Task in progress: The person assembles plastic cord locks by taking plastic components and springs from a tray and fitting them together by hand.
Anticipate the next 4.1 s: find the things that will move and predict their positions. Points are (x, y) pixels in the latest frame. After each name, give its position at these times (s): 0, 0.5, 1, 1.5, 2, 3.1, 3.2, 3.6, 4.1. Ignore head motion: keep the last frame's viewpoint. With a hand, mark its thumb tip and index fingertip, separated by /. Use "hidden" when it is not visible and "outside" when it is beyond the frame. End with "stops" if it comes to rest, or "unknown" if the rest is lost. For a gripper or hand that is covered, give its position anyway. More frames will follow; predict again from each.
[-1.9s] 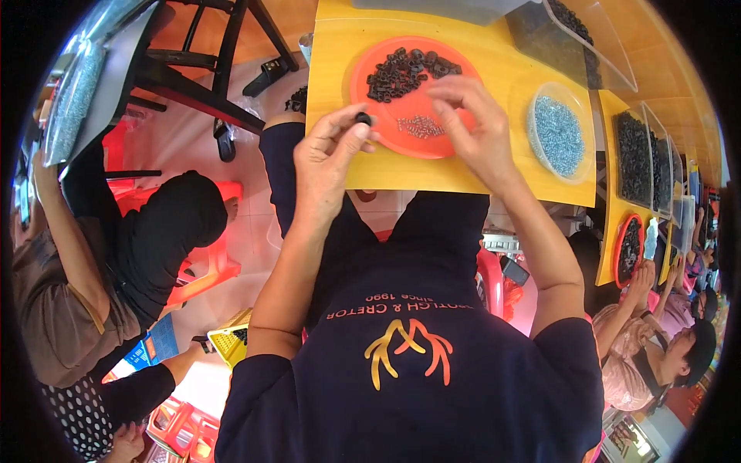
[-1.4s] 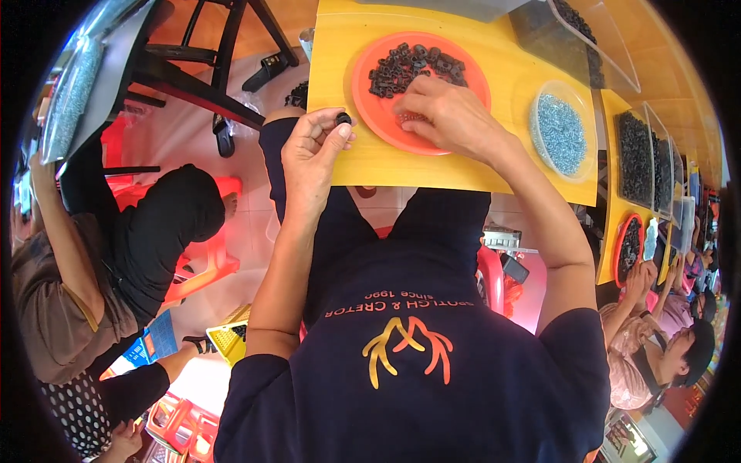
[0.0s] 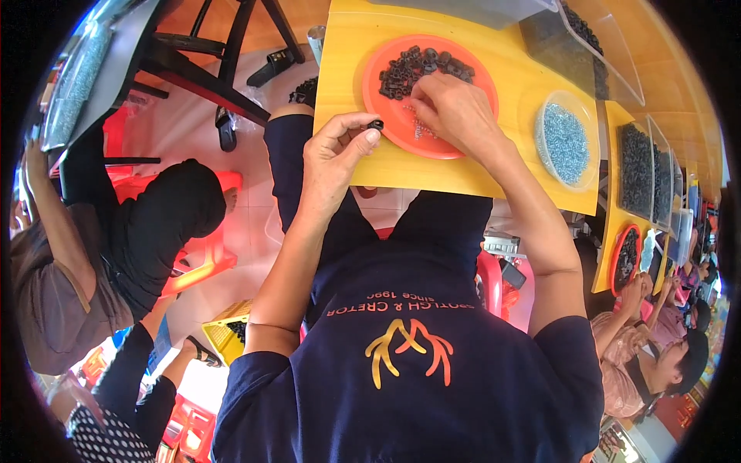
black plastic cord lock body: (375, 125) (375, 125) (395, 125) (394, 127) (402, 148) (387, 125) (392, 124) (393, 122) (398, 123)
small metal spring: hidden hidden (400, 106) (406, 125) hidden hidden hidden hidden hidden
black plastic cord lock plunger: hidden hidden hidden hidden hidden (427, 94) (434, 101) (431, 108) (419, 114)
left hand: (374, 133)/(374, 119) (376, 132)/(374, 118) (393, 133)/(392, 120) (394, 136)/(393, 121) (401, 152)/(402, 141) (383, 133)/(384, 120) (386, 133)/(389, 120) (391, 131)/(397, 115) (393, 131)/(396, 116)
right hand: (418, 100)/(425, 97) (408, 111)/(412, 103) (413, 102)/(401, 97) (420, 122)/(417, 115) (410, 133)/(413, 127) (431, 103)/(430, 93) (437, 109)/(435, 95) (436, 115)/(436, 106) (421, 124)/(423, 112)

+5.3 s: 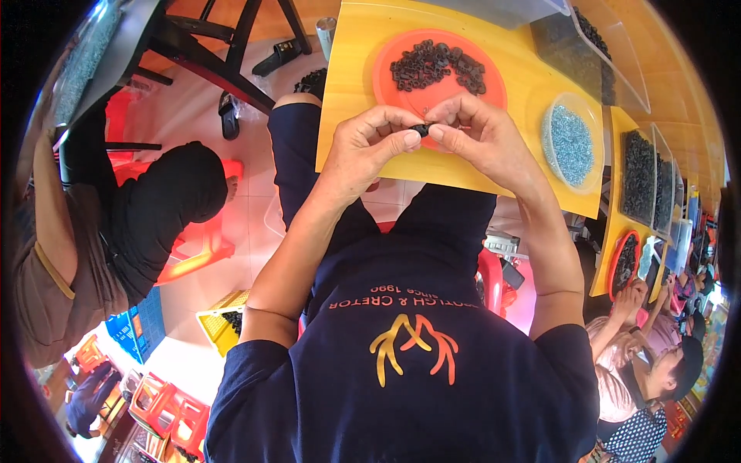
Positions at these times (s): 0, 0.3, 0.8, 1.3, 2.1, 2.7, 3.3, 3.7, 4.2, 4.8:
black plastic cord lock body: (418, 130) (425, 146) (417, 133) (425, 127) outside hidden hidden hidden hidden hidden
black plastic cord lock plunger: (427, 128) (434, 145) (423, 134) (435, 126) hidden hidden hidden hidden hidden hidden
black plastic cord lock body: hidden hidden hidden hidden hidden hidden (476, 72) (457, 100) (422, 146) (400, 128)
left hand: (414, 136)/(416, 125) (423, 151)/(427, 141) (416, 137)/(417, 130) (431, 141)/(437, 113) (370, 109)/(361, 83) (368, 103)/(364, 81) (366, 105)/(363, 82) (422, 116)/(425, 95) (424, 153)/(424, 137) (400, 139)/(399, 123)
right hand: (433, 129)/(431, 122) (439, 150)/(448, 152) (428, 139)/(437, 146) (450, 118)/(407, 122) (515, 1)/(495, 6) (485, 59)/(484, 53) (478, 80)/(477, 66) (471, 102)/(461, 91) (440, 147)/(435, 139) (480, 106)/(487, 96)

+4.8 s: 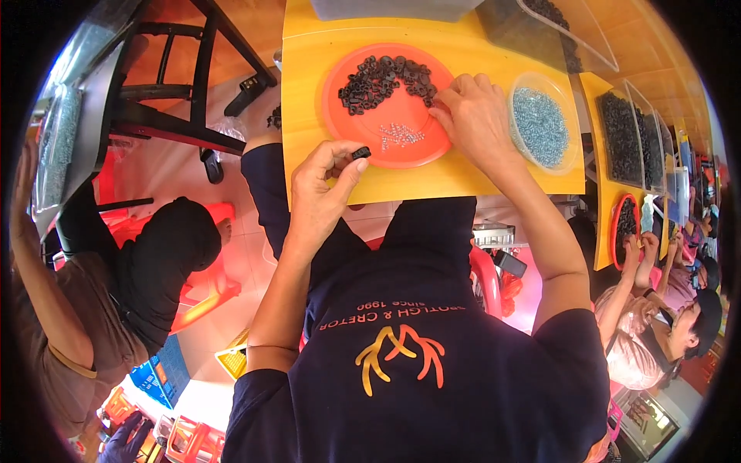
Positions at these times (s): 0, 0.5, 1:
black plastic cord lock body: (360, 153) (363, 147) (387, 152)
left hand: (362, 163)/(358, 148) (365, 157)/(362, 142) (385, 160)/(387, 144)
right hand: (439, 109)/(443, 98) (442, 110)/(447, 104) (407, 152)/(405, 145)

